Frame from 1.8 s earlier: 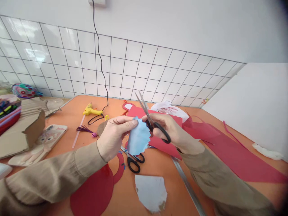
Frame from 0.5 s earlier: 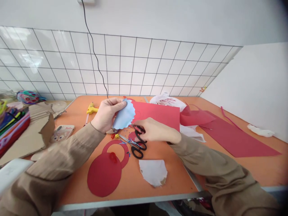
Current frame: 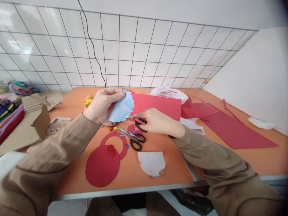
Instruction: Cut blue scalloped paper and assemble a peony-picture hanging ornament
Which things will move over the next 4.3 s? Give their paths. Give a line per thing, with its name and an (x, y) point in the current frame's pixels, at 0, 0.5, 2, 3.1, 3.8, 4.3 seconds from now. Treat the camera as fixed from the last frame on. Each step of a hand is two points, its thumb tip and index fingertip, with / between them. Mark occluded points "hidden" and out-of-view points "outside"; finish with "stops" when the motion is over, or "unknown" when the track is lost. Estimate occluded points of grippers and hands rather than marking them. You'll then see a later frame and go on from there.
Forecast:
blue scalloped peony cutout: (122, 108) (126, 114) (137, 107) (128, 116) stops
black-handled scissors: (134, 121) (135, 131) (135, 131) hidden (148, 108) (147, 109)
left hand: (129, 93)/(124, 97) (134, 102)/(130, 104) (138, 105)/(135, 111) (134, 102)/(132, 108) stops
right hand: (141, 124)/(143, 126) (136, 123)/(139, 126) (134, 113)/(135, 113) unknown

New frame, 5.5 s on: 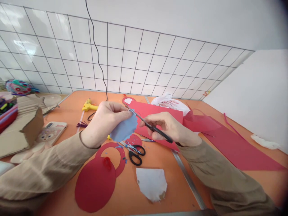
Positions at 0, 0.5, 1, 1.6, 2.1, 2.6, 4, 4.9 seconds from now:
blue scalloped peony cutout: (125, 127) (125, 127) (129, 129) (131, 128) (131, 129) (131, 129) (133, 130) (135, 128)
right hand: (146, 139)/(142, 129) (144, 138)/(139, 128) (146, 134)/(140, 131) (148, 132)/(141, 130) (149, 134)/(145, 128) (146, 136)/(147, 132) (148, 133)/(142, 132) (147, 133)/(143, 130)

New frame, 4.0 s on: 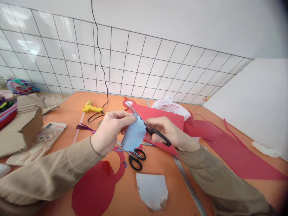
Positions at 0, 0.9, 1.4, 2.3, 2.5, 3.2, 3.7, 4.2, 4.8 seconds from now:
right hand: (150, 138)/(144, 136) (149, 137)/(144, 134) (148, 137)/(140, 133) (151, 135)/(144, 133) (154, 138)/(150, 137) (151, 140)/(146, 137) (151, 139)/(143, 135) (152, 139)/(150, 137) (149, 142)/(145, 136)

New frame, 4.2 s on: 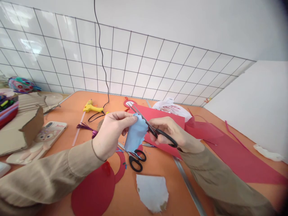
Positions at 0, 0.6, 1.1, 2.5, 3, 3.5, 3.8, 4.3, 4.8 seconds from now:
blue scalloped peony cutout: (136, 133) (135, 132) (136, 133) (147, 123) (149, 123) (148, 124) (148, 128) (137, 141) (141, 146)
black-handled scissors: (151, 127) (149, 128) (152, 117) (165, 115) (166, 115) (166, 116) (158, 120) (157, 120) (163, 124)
left hand: (140, 117)/(135, 127) (138, 116)/(135, 125) (143, 119)/(141, 128) (135, 128)/(146, 133) (153, 125)/(151, 140) (141, 130)/(143, 133) (146, 134)/(152, 134) (147, 127)/(144, 134) (152, 128)/(145, 134)
right hand: (153, 140)/(151, 138) (150, 143)/(146, 137) (148, 127)/(146, 119) (151, 126)/(156, 117) (149, 125)/(157, 117) (151, 124)/(156, 116) (148, 128)/(150, 120) (149, 125)/(150, 122) (149, 134)/(154, 123)

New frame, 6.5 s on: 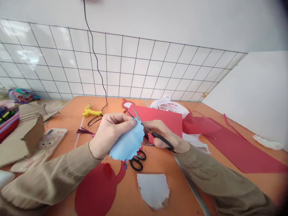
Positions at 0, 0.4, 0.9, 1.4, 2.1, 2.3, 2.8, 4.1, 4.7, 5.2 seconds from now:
black-handled scissors: (146, 130) (145, 130) (144, 130) (144, 130) (143, 130) (144, 130) (144, 131) (143, 130) (149, 131) (152, 119)
right hand: (155, 143)/(142, 141) (152, 143)/(143, 140) (150, 143)/(139, 140) (148, 143)/(143, 141) (148, 143)/(141, 141) (148, 142)/(142, 141) (147, 142)/(143, 141) (149, 142)/(141, 141) (153, 146)/(145, 139) (157, 128)/(147, 126)

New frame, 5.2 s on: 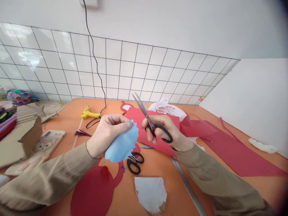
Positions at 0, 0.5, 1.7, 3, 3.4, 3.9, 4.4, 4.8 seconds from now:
blue scalloped peony cutout: (122, 143) (129, 144) (133, 136) (130, 141) (130, 144) (134, 130) (140, 129) (136, 131)
black-handled scissors: (149, 121) (144, 125) hidden (135, 150) stops
left hand: (137, 122)/(130, 128) (139, 126)/(136, 130) (136, 124)/(131, 125) (140, 129)/(135, 131) (139, 126)/(138, 134) (135, 120)/(136, 130) (133, 138)/(134, 134) (134, 133)/(134, 132)
right hand: (153, 130)/(144, 128) (134, 139)/(137, 128) unknown

